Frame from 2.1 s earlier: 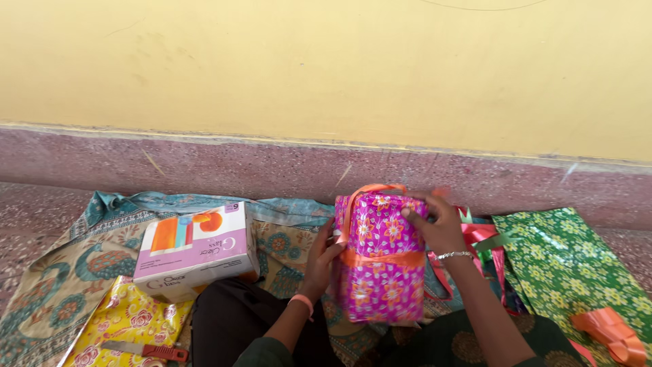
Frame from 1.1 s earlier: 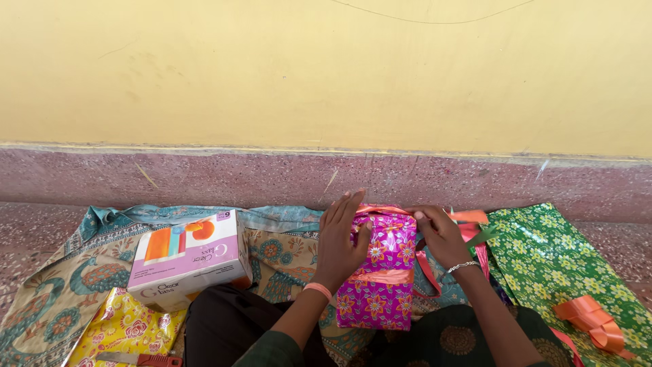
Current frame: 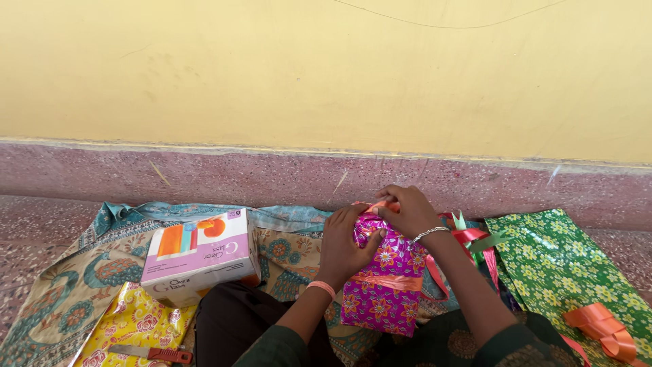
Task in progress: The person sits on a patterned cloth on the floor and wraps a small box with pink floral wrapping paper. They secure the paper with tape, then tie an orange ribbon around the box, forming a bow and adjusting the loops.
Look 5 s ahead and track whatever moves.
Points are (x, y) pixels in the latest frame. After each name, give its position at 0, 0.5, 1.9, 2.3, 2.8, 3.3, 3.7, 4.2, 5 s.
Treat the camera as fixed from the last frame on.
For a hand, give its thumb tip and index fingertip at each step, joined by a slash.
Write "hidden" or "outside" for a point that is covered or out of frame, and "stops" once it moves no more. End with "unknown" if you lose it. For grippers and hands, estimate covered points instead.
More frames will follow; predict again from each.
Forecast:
box wrapped in pink floral paper: (384, 271) (386, 272) (386, 270) (373, 264) (350, 256) (335, 254) (334, 256) (343, 255) (376, 250)
long orange ribbon: (383, 206) (397, 204) (402, 215) (381, 272) (371, 261) (352, 246) (348, 242) (353, 227) (358, 287)
left hand: (384, 233)/(368, 207) (385, 235)/(370, 207) (383, 229)/(368, 207) (363, 219)/(356, 206) (319, 215)/(309, 202) (283, 225)/(285, 226) (281, 229)/(286, 236) (291, 231)/(297, 248) (334, 255)/(336, 262)
right hand: (373, 210)/(377, 198) (400, 186)/(398, 196) (443, 236)/(421, 215) (408, 271)/(410, 245) (393, 285)/(388, 251) (370, 298)/(372, 270) (368, 302)/(368, 276) (371, 286)/(382, 257) (383, 222)/(392, 205)

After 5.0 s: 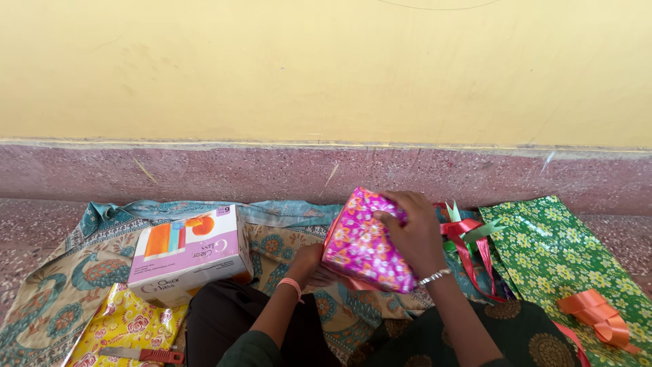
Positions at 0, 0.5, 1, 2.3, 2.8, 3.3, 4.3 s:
box wrapped in pink floral paper: (369, 242) (365, 239) (377, 241) (377, 250) (373, 250) (366, 246) (341, 258)
long orange ribbon: (351, 279) (352, 274) (353, 272) (356, 280) (355, 277) (351, 282) (357, 223)
left hand: (327, 248)/(330, 254) (361, 201)/(358, 183) (376, 200)/(376, 177) (393, 214)/(380, 194) (388, 210)/(378, 192) (387, 197)/(371, 192) (352, 216)/(342, 194)
right hand: (374, 214)/(383, 196) (373, 202)/(384, 188) (382, 200)/(396, 190) (398, 194)/(400, 197) (396, 206)/(395, 199) (385, 223)/(391, 208) (353, 245)/(365, 227)

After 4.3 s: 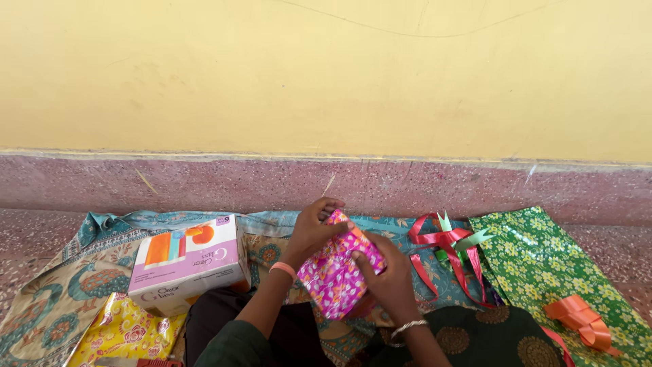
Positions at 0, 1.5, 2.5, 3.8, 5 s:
box wrapped in pink floral paper: (341, 265) (362, 269) stops
long orange ribbon: (357, 231) (366, 258) (370, 267) (372, 253) (361, 263)
left hand: (351, 225)/(341, 204) (356, 260)/(341, 249) (369, 259)/(364, 260) (365, 252)/(355, 254) (312, 266)/(307, 266)
right hand: (353, 253)/(364, 236) (408, 256)/(408, 231) (395, 262)/(419, 254) (394, 261)/(414, 251) (401, 276)/(389, 263)

